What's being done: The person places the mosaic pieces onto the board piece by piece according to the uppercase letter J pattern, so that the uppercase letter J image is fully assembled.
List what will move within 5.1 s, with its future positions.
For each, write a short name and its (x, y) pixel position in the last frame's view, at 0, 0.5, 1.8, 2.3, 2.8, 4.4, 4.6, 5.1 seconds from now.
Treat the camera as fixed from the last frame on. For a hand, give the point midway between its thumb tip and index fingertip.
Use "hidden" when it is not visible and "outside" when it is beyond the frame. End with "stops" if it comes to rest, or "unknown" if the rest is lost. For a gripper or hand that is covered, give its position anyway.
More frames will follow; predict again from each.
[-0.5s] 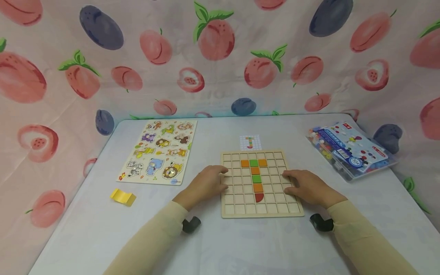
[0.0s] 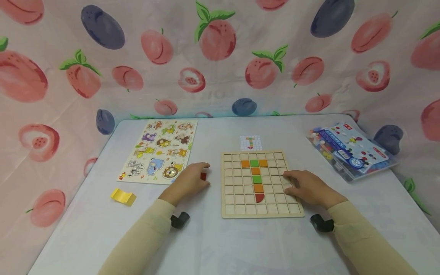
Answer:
red quarter-circle mosaic piece: (203, 176) (204, 177) (212, 181) (216, 180) (222, 182) (239, 193) (242, 194) (246, 196)
left hand: (211, 175) (208, 178) (216, 181) (220, 180) (226, 182) (243, 194) (245, 194) (249, 196)

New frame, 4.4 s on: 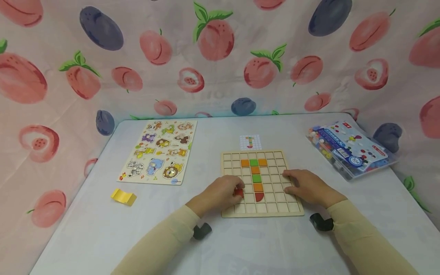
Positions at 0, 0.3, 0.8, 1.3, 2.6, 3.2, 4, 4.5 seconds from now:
red quarter-circle mosaic piece: (239, 192) (241, 193) (245, 195) (247, 197) (250, 197) (251, 197) (251, 197) hidden
left hand: (243, 193) (245, 193) (249, 195) stops

